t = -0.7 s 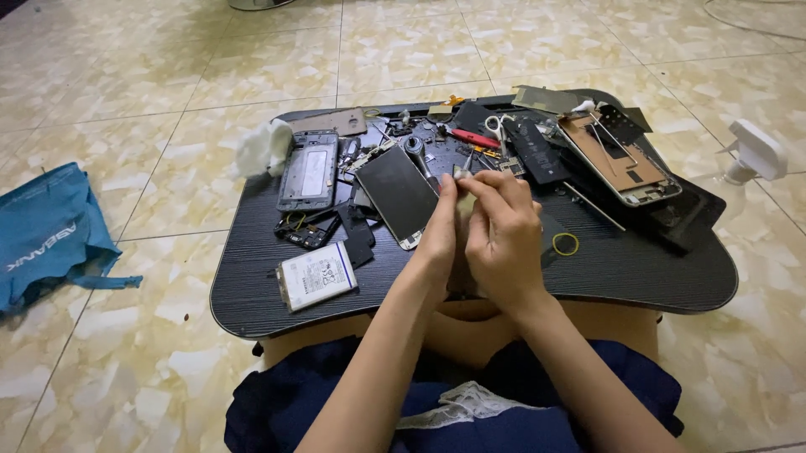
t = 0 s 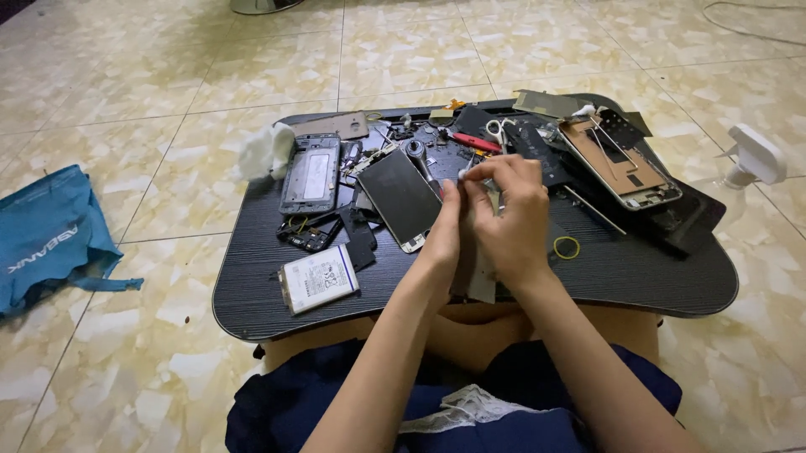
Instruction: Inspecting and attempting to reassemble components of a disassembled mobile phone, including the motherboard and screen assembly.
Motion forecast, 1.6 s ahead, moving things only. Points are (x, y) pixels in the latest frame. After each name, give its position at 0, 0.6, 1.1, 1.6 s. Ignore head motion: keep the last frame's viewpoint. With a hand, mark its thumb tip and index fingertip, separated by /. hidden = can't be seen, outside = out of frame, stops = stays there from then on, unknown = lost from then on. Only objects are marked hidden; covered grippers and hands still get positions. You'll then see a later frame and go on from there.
metallic phone panel: (472, 245) (456, 239) (455, 241) (472, 230)
left hand: (447, 179)/(467, 192) (428, 181)/(466, 178) (421, 180)/(451, 185) (430, 174)/(472, 184)
right hand: (463, 181)/(463, 181) (448, 199)/(438, 176) (453, 205)/(445, 162) (455, 184)/(460, 154)

